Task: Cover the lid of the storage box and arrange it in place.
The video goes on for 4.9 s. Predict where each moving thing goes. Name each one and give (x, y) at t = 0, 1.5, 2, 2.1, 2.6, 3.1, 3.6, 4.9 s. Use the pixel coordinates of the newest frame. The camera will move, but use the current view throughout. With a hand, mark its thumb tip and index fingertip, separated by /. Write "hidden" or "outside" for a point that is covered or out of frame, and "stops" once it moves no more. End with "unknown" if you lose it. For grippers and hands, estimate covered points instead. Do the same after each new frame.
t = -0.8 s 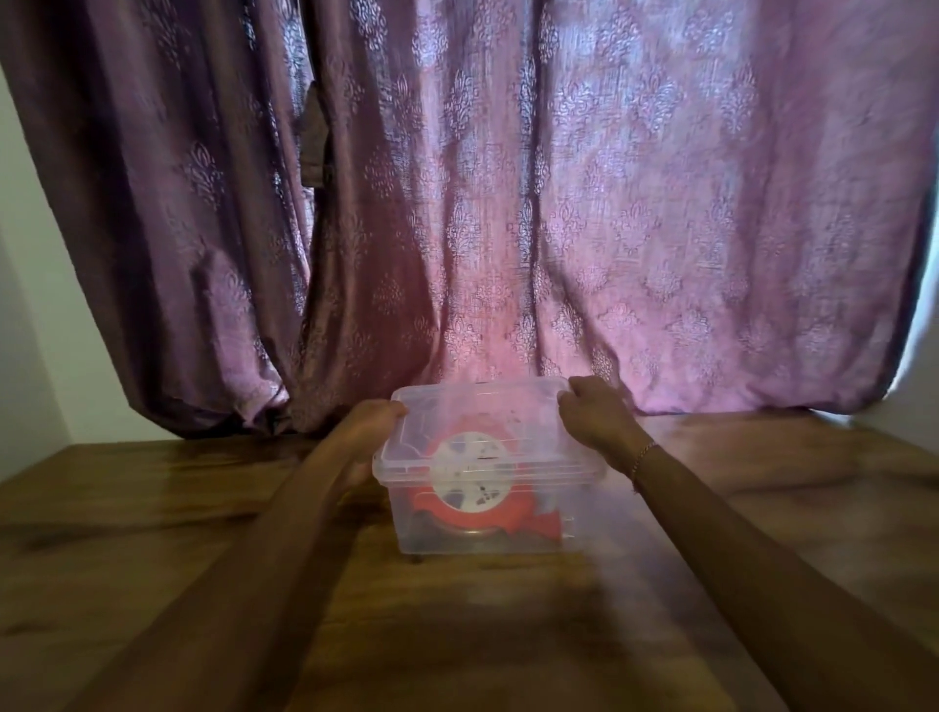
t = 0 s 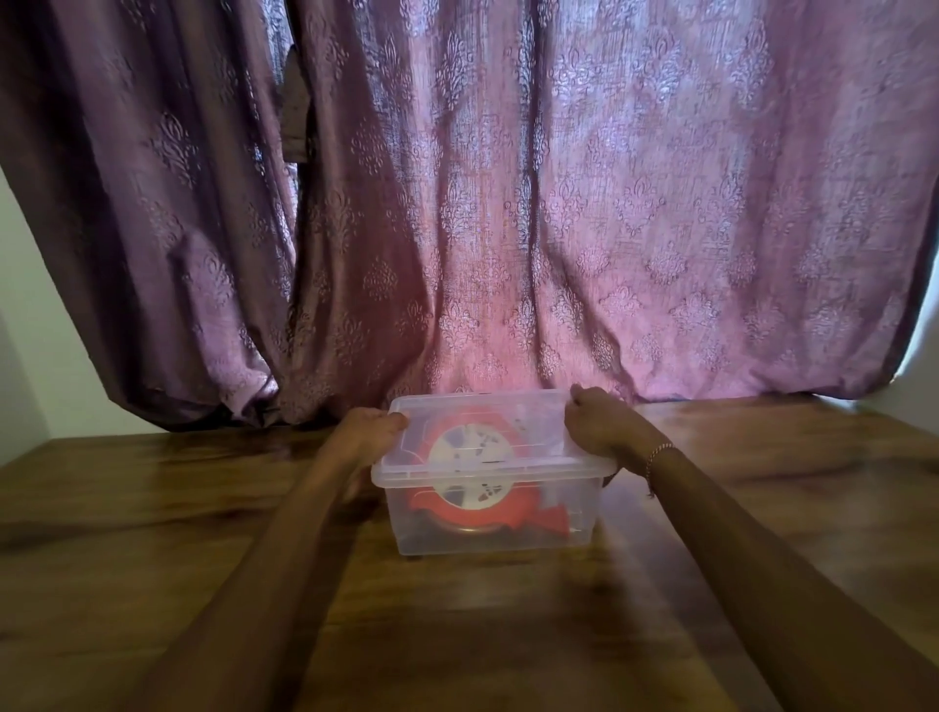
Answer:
clear plastic storage box with lid and red latches: (489, 473) (484, 472) (490, 467) (490, 466) (492, 466) (358, 476) outside outside
left hand: (404, 417)/(400, 428) (408, 435)/(399, 432) (409, 445)/(398, 421) (406, 448)/(403, 424) (406, 437)/(401, 406) (339, 502)/(295, 434) outside outside
right hand: (572, 400)/(571, 403) (572, 420)/(560, 419) (574, 419)/(560, 420) (576, 420)/(560, 416) (577, 407)/(571, 415) (440, 413)/(456, 392) (104, 473)/(107, 453) outside

